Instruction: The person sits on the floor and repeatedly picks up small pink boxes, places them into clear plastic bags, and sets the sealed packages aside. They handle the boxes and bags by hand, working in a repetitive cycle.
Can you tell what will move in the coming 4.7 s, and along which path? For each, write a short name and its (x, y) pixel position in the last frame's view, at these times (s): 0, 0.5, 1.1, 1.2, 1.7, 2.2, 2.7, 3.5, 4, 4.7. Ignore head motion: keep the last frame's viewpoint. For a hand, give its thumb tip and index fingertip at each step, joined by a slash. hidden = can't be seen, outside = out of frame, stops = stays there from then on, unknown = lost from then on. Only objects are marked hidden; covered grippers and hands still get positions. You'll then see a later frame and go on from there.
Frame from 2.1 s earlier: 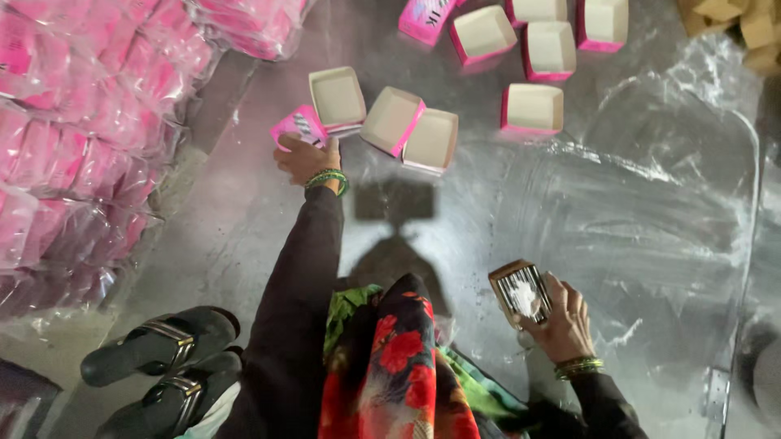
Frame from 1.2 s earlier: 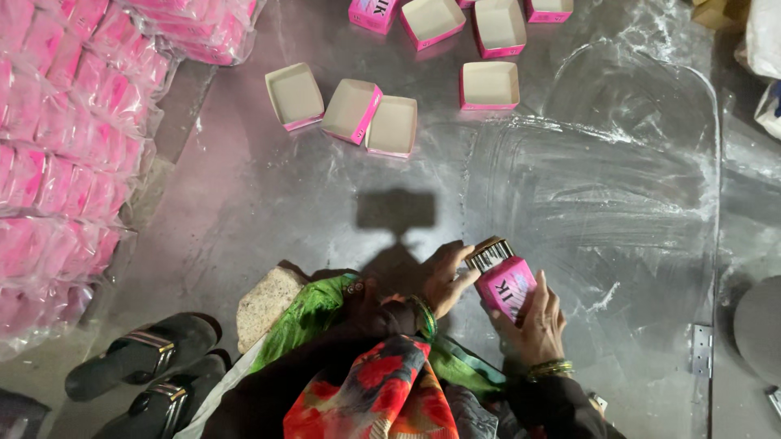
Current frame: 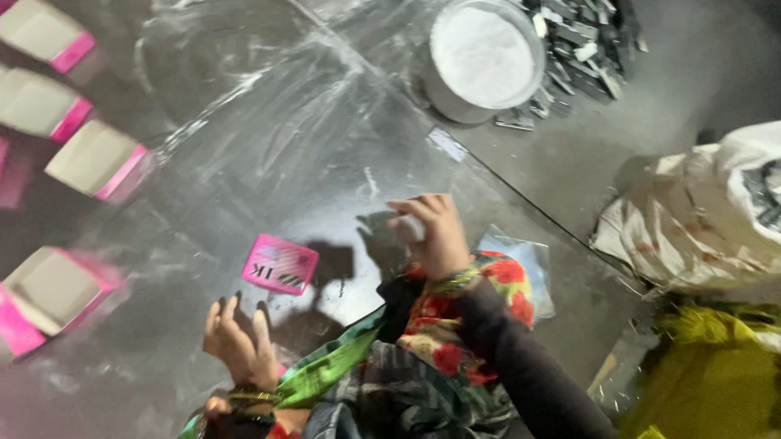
pink IK box lid: (279, 265) (279, 265) (262, 254) (264, 250) (262, 270) stops
clear plastic bag: hidden hidden (359, 198) (334, 289) (287, 295) (282, 276) (285, 302) (291, 312) (320, 308) (327, 326)
left hand: (263, 314)/(233, 299) (271, 317)/(235, 298) (327, 298)/(298, 254) (312, 300)/(288, 258) (280, 304)/(241, 288) (266, 300)/(249, 289) (270, 303)/(263, 295) (283, 305)/(274, 296) (291, 302)/(298, 308) (312, 300)/(311, 306)
right hand: (406, 230)/(398, 211) (522, 303)/(520, 300) (373, 236)/(372, 228) (316, 285)/(318, 274) (293, 267)/(286, 265) (297, 252)/(300, 255) (282, 295)/(277, 290) (291, 315)/(285, 296) (305, 246)/(306, 259) (314, 293)/(312, 291)

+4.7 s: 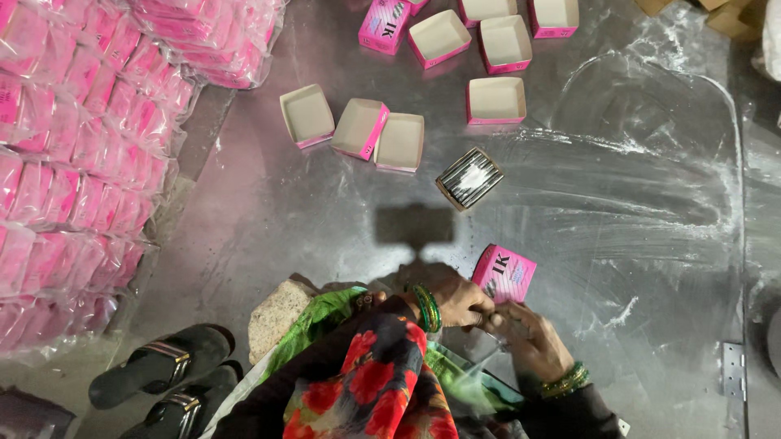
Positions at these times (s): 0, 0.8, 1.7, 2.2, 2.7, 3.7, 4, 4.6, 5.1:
pink IK box lid: (504, 273) (504, 273) (504, 273) (480, 296) (481, 289) (480, 302) (480, 301) (482, 284) (483, 272)
clear plastic bag: (478, 354) (515, 288) (495, 288) (481, 295) (479, 289) (481, 302) (484, 306) (483, 281) (485, 265)
left hand: (499, 330)/(486, 327) (481, 248)/(488, 252) (484, 245)/(479, 245) (466, 264)/(459, 265) (464, 263)/(457, 263) (448, 282)/(452, 285) (444, 291)/(448, 284) (448, 278)/(454, 275) (439, 281)/(439, 278)
right hand: (498, 324)/(492, 318) (550, 286)/(543, 282) (529, 303)/(524, 284) (511, 281)/(509, 273) (512, 285)/(512, 274) (504, 314)/(501, 326) (507, 321)/(505, 324) (487, 308)/(494, 315) (499, 302)/(499, 300)

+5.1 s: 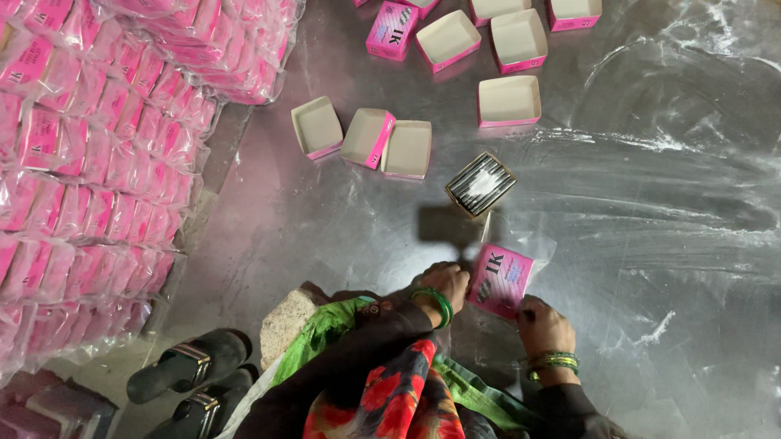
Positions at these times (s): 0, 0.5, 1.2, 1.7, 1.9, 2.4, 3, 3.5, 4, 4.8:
pink IK box lid: (500, 280) (575, 249) (536, 267) (442, 239) (346, 225) (333, 236) stops
clear plastic bag: (504, 273) (573, 252) (538, 267) (447, 238) (348, 223) (334, 237) stops
pink IK box lid: (408, 149) (408, 149) (408, 149) (408, 149) (408, 149) (410, 212) (451, 274) (542, 287) (506, 348) (529, 318)
brown tray of hinges: (480, 184) (480, 184) (480, 184) (480, 184) (480, 184) (480, 184) (480, 184) (496, 180) (499, 201) (511, 288)
left hand: (457, 289)/(458, 286) (546, 221)/(535, 227) (529, 298)/(539, 252) (451, 270)/(432, 221) (374, 256)/(348, 217) (416, 248)/(404, 200) (426, 239)/(421, 237) (523, 207)/(500, 161) (516, 228)/(502, 184) (502, 293)/(499, 275)
right hand: (522, 312)/(523, 309) (608, 265)/(608, 278) (542, 330)/(544, 321) (544, 275)/(542, 265) (471, 228)/(468, 206) (439, 225)/(434, 209) (444, 303)/(468, 251) (528, 313)/(553, 283) (506, 380)/(531, 327) (507, 335)/(564, 301)

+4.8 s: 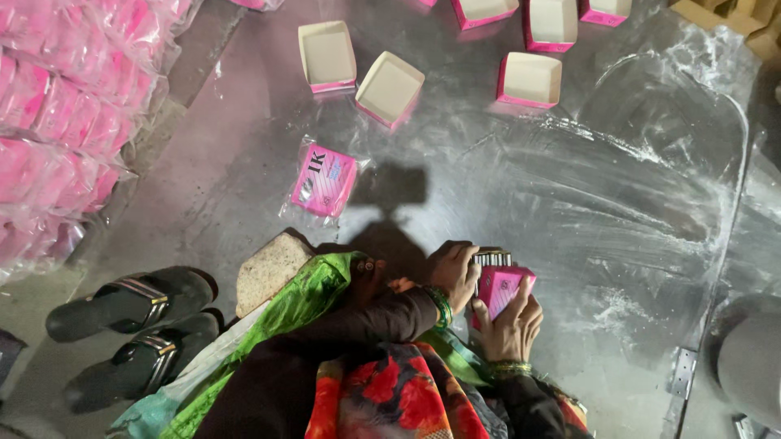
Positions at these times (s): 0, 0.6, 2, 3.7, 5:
pink IK box lid: (504, 290) (494, 288) (478, 268) (457, 249) (466, 253)
left hand: (476, 264)/(476, 247) (474, 255)/(477, 253) (458, 302)/(469, 248) (443, 270)/(454, 243) (444, 276)/(454, 250)
right hand: (475, 303)/(532, 279) (468, 300)/(524, 278) outside outside outside

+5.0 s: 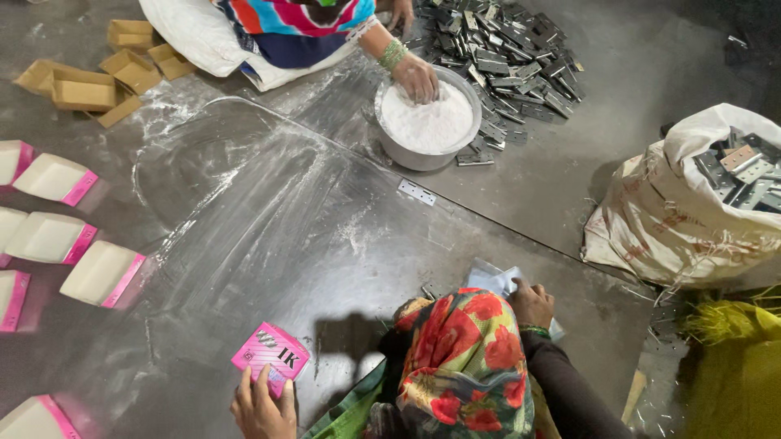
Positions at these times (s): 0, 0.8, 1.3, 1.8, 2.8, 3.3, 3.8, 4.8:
pink IK box lid: (271, 357) (266, 361) (264, 362) (269, 352) (253, 357) stops
clear plastic bag: hidden hidden hidden (475, 250) (303, 334) (292, 341) (308, 347) (310, 361)
left hand: (291, 382)/(266, 367) (287, 390)/(263, 372) (283, 396)/(265, 377) (288, 378)/(270, 359) (264, 360)/(260, 354) (256, 369)/(262, 358) (273, 364)/(284, 358) (287, 358)/(275, 343)
right hand: (513, 291)/(513, 277) (515, 316)/(510, 311) (511, 327)/(508, 314) (481, 247)/(477, 250) (322, 322)/(318, 321) (382, 274)/(399, 260) (323, 325)/(318, 319) (311, 354)/(318, 339)

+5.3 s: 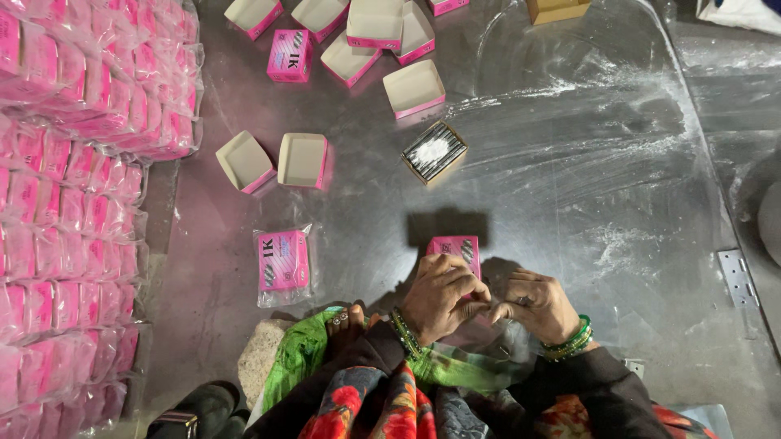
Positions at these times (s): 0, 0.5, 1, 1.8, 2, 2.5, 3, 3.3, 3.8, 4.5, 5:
pink IK box lid: (454, 257) (454, 257) (454, 257) (454, 257) (456, 264) (451, 290) (456, 292) (460, 285) (451, 260) (464, 214) (433, 232)
clear plastic bag: (491, 327) (499, 340) (509, 332) (491, 241) (497, 240) (480, 310) (476, 313) (476, 292) (465, 247) (489, 209) (464, 220)
left hand: (489, 313)/(485, 296) (493, 325)/(485, 307) (482, 308)/(480, 302) (448, 236)/(443, 239) (454, 228)/(449, 230) (444, 266)/(440, 267) (432, 291)/(436, 279) (436, 285)/(439, 279) (432, 274)/(432, 268) (465, 209)/(458, 211) (479, 261)/(466, 222)
right hand: (489, 317)/(514, 307) (495, 314)/(505, 299) (537, 294)/(542, 312) (509, 238)/(513, 246) (500, 232)/(494, 235) (507, 295)/(510, 286) (506, 318)/(502, 293) (490, 300)/(488, 290) (491, 285)/(489, 277) (522, 230)/(532, 237) (477, 303)/(480, 298)

